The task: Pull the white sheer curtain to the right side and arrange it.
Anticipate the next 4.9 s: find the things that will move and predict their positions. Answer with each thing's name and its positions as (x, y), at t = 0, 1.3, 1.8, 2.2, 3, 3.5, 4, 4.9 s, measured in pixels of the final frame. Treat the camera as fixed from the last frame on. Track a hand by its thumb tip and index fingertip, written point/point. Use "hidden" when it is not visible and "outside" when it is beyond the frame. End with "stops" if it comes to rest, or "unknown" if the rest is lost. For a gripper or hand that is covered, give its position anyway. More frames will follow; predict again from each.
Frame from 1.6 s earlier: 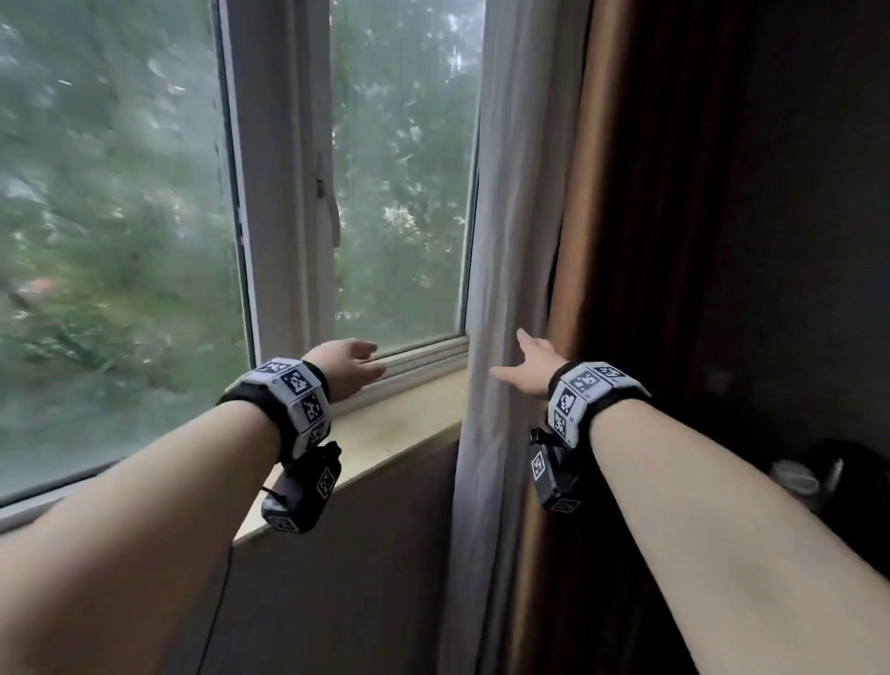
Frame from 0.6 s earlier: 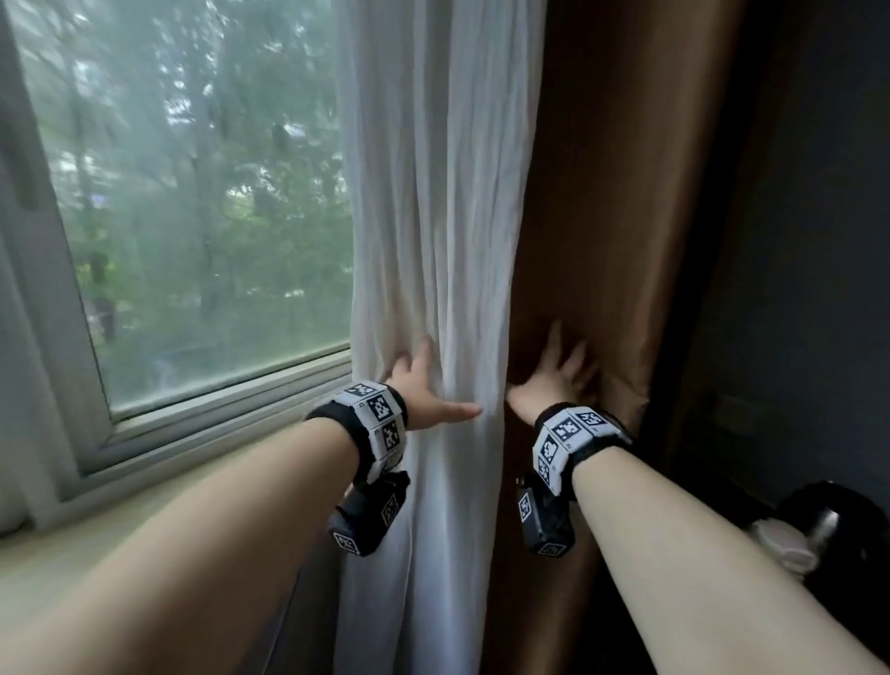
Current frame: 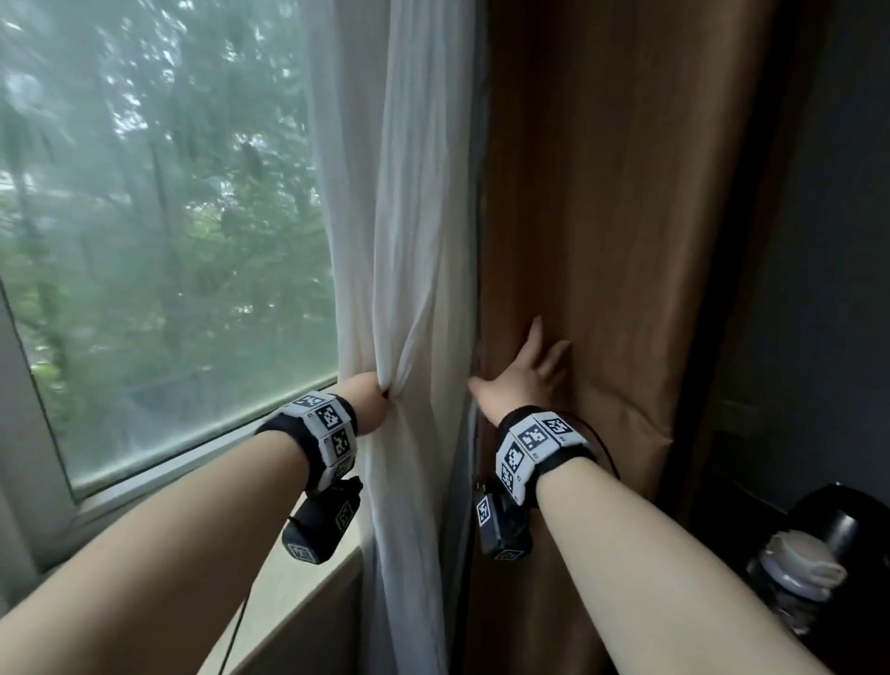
white sheer curtain: (406, 306) (488, 342) (517, 353) (537, 367) (563, 375) (566, 391) (557, 365) (580, 403)
brown curtain with silver lining: (598, 292) (708, 313) stops
left hand: (386, 393)/(390, 386) (519, 491)/(556, 434) (486, 415)/(447, 374) (496, 419)/(496, 414) (504, 434)/(482, 402) (523, 417)/(502, 422) (546, 520)/(606, 454) (515, 416)/(512, 418)
right hand: (465, 379)/(535, 321) (501, 401)/(534, 389) (587, 381)/(596, 385) (583, 388)/(583, 396) (631, 403)/(626, 408) (618, 414)/(626, 401) (578, 404)/(579, 430) (657, 434)/(647, 433)

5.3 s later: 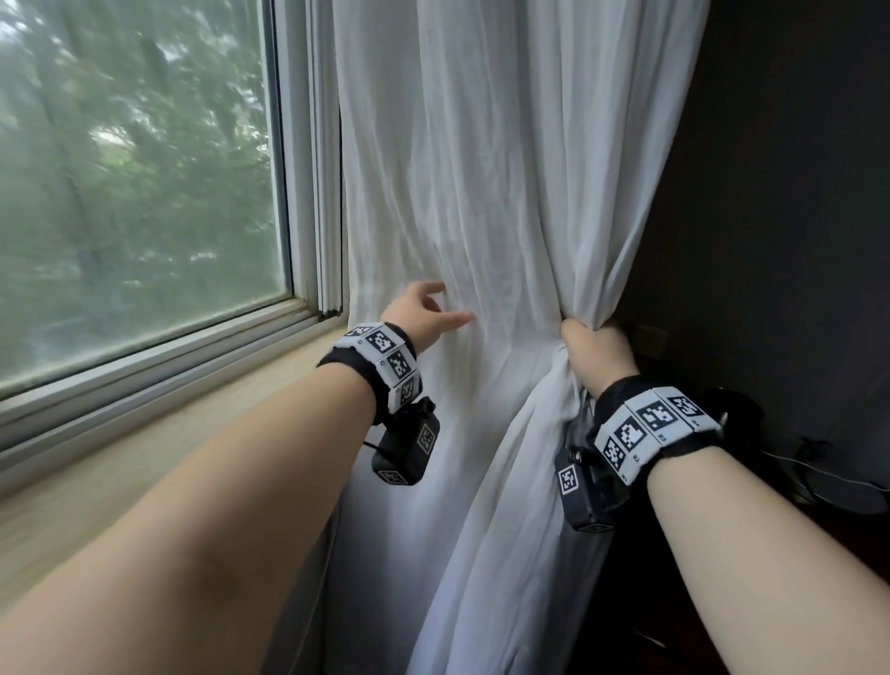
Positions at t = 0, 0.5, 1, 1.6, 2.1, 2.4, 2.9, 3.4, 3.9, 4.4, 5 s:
white sheer curtain: (498, 306) (496, 312) (473, 284) (490, 291) (475, 277) (456, 272) (480, 278) (500, 287) (493, 276) (454, 282) (488, 263)
left hand: (475, 311)/(437, 280) (415, 283)/(408, 291) (485, 346)/(501, 338) (459, 322)/(453, 315) (397, 276)/(390, 308) (422, 301)/(417, 327) (514, 367)/(530, 347) (447, 287)/(392, 257) (418, 258)/(403, 283) (400, 270)/(383, 299) (505, 339)/(520, 334)
right hand: (562, 325)/(554, 323) (565, 311)/(561, 315) (512, 284)/(518, 297) (542, 296)/(551, 295) (518, 283)/(540, 280) (487, 277)/(498, 283) (488, 313)/(513, 306) (564, 299)/(568, 291) (552, 279)/(561, 279) (515, 282)/(527, 278) (485, 279)/(498, 289)

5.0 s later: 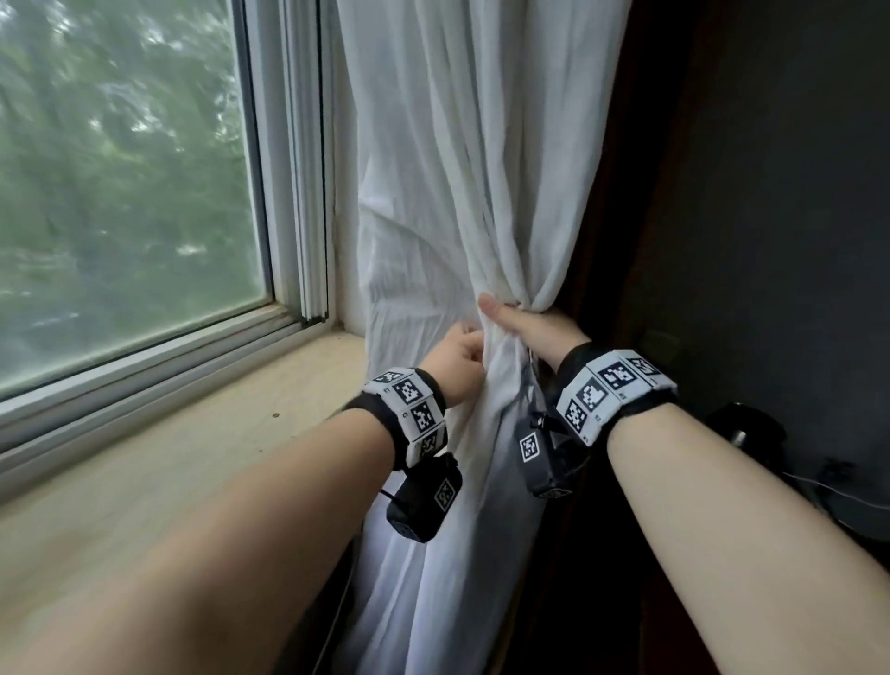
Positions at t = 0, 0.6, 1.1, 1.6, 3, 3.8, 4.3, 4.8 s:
white sheer curtain: (480, 271) (488, 267) (472, 263) (483, 263) (511, 242) (525, 258) (511, 271) (477, 265)
left hand: (498, 359)/(517, 353) (406, 268)/(383, 257) (433, 274)/(430, 283) (486, 364)/(517, 338) (508, 311)/(516, 327) (436, 253)/(391, 235) (436, 260)/(426, 262) (380, 251)/(357, 275)
right hand: (475, 292)/(492, 301) (537, 287)/(545, 282) (519, 280)/(526, 285) (494, 265)/(501, 293) (511, 269)/(527, 288) (571, 292)/(567, 291) (553, 290)/(552, 287) (533, 277)/(535, 288)

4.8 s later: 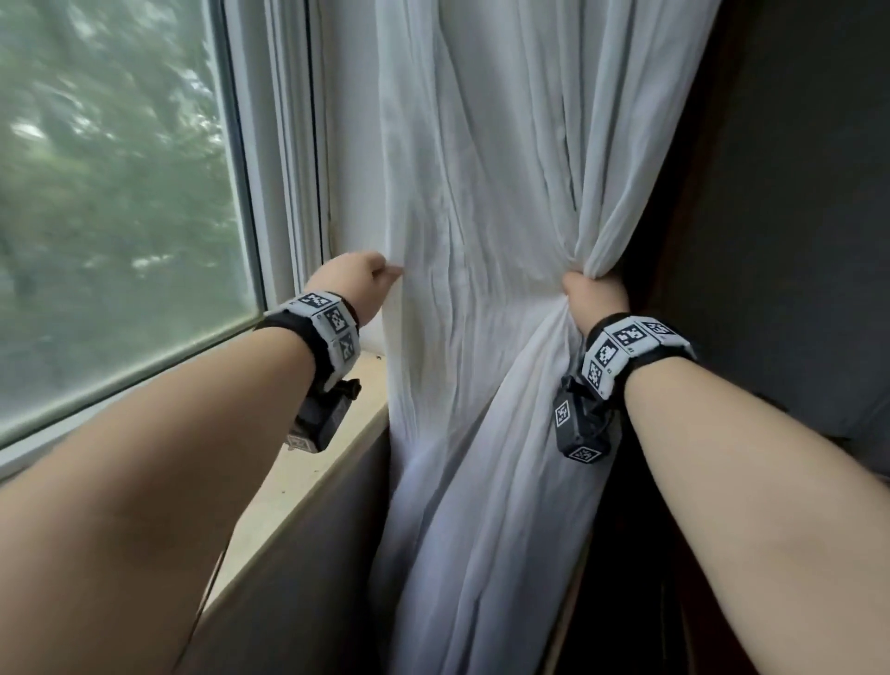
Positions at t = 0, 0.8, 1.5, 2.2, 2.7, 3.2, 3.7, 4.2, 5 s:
white sheer curtain: (508, 271) (565, 231) (553, 261) (615, 236) (653, 247) (687, 230) (642, 232) (583, 232) (620, 212)
brown curtain with silver lining: (655, 224) (655, 224) (655, 224) (655, 224) (655, 224) (521, 291) (503, 302) (467, 297) (513, 297)
left hand: (399, 262)/(375, 290) (556, 352)/(564, 305) (446, 268)/(404, 250) (581, 374)/(566, 325) (589, 375)/(590, 357) (495, 276)/(485, 281) (481, 274)/(469, 298) (472, 283)/(446, 313) (575, 406)/(602, 361)
right hand: (564, 280)/(570, 293) (555, 262)/(548, 298) (620, 283)/(622, 292) (591, 278)/(598, 287) (654, 299)/(657, 296) (665, 299)/(675, 294) (630, 278)/(637, 286) (572, 279)/(576, 285) (595, 299)/(605, 290)

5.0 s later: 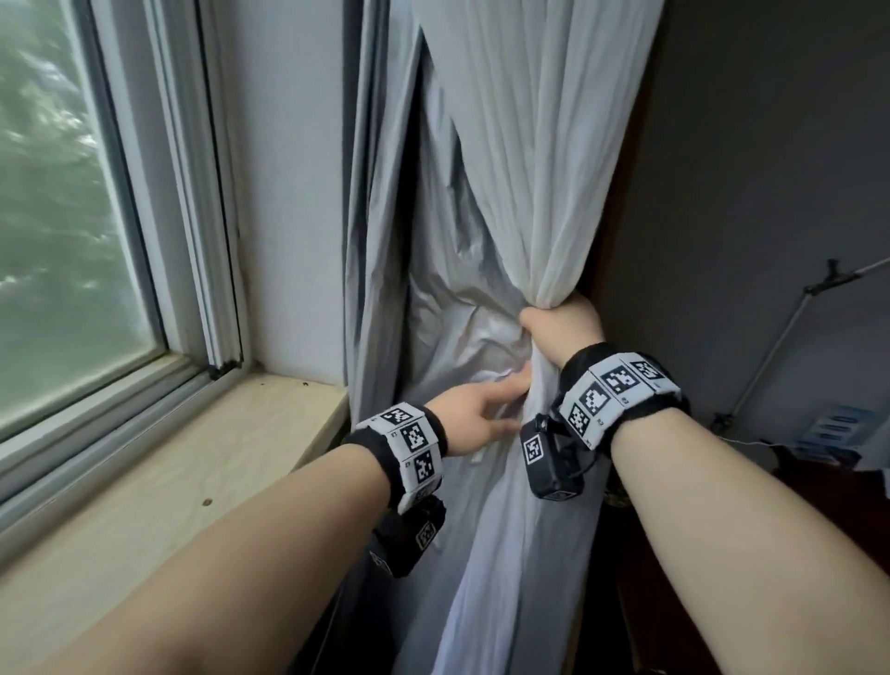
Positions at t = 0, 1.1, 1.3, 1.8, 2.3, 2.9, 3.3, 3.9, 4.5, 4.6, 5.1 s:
white sheer curtain: (542, 230) (553, 229) (527, 226) (551, 220) (670, 214) (597, 213) (578, 203) (595, 218) (586, 207) (583, 203) (585, 187)
brown curtain with silver lining: (445, 313) (429, 279) (417, 301) (439, 300) (492, 302) (461, 284) (444, 291) (464, 317) (476, 281) (466, 283) (470, 293)
left hand: (515, 420)/(537, 373) (442, 308)/(457, 290) (465, 375)/(485, 322) (506, 397)/(525, 362) (419, 296)/(361, 259) (505, 314)/(510, 287) (545, 398)/(543, 329) (416, 309)/(407, 287) (484, 306)/(499, 287) (498, 334)/(522, 291) (540, 411)/(568, 371)
right hand: (526, 313)/(533, 304) (529, 299)/(529, 306) (499, 294)/(492, 298) (516, 303)/(530, 298) (624, 298)/(637, 303) (562, 302)/(567, 306) (512, 288)/(521, 310) (548, 300)/(552, 305) (540, 293)/(555, 294) (539, 291)/(554, 295) (513, 290)/(532, 319)

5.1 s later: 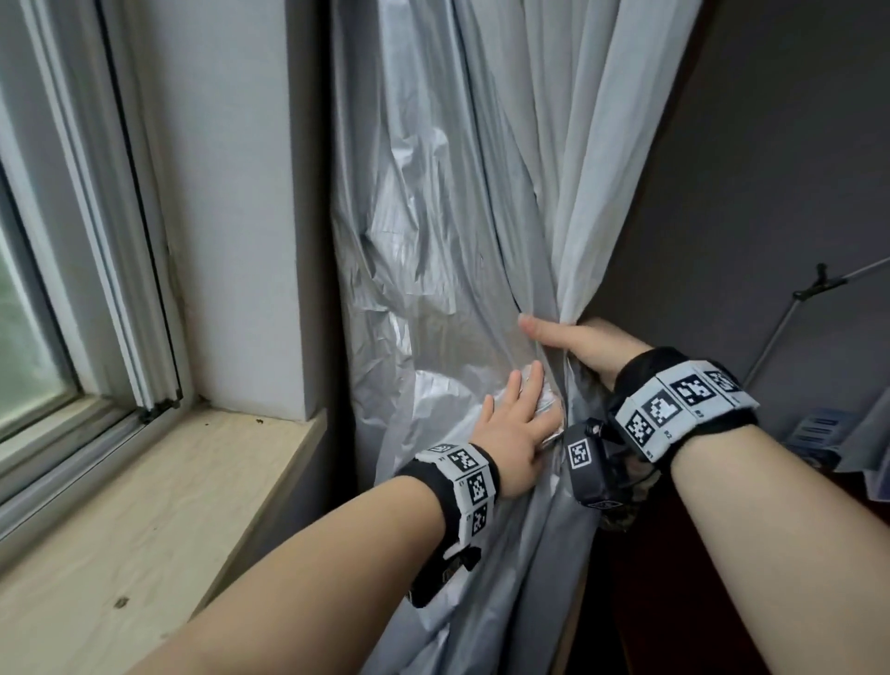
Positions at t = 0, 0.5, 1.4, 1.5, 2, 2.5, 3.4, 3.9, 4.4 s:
white sheer curtain: (587, 195) (640, 211) (625, 182) (613, 174) (622, 170) (703, 177) (706, 203) (658, 181) (536, 168)
brown curtain with silver lining: (452, 320) (483, 337) (488, 310) (481, 289) (477, 331) (519, 345) (543, 352) (499, 332) (473, 303)
left hand: (535, 452)/(564, 403) (442, 324)/(407, 313) (486, 317)/(484, 299) (528, 349)/(522, 334) (564, 448)/(576, 380) (474, 311)/(432, 294) (502, 318)/(474, 326) (395, 300)/(395, 316) (482, 315)/(482, 316)
right hand: (505, 320)/(523, 346) (571, 324)/(582, 316) (571, 324)/(586, 328) (554, 325)/(576, 328) (555, 309)/(550, 338) (628, 338)/(631, 326) (619, 359)/(628, 349) (595, 322)/(600, 316) (515, 307)/(523, 306)

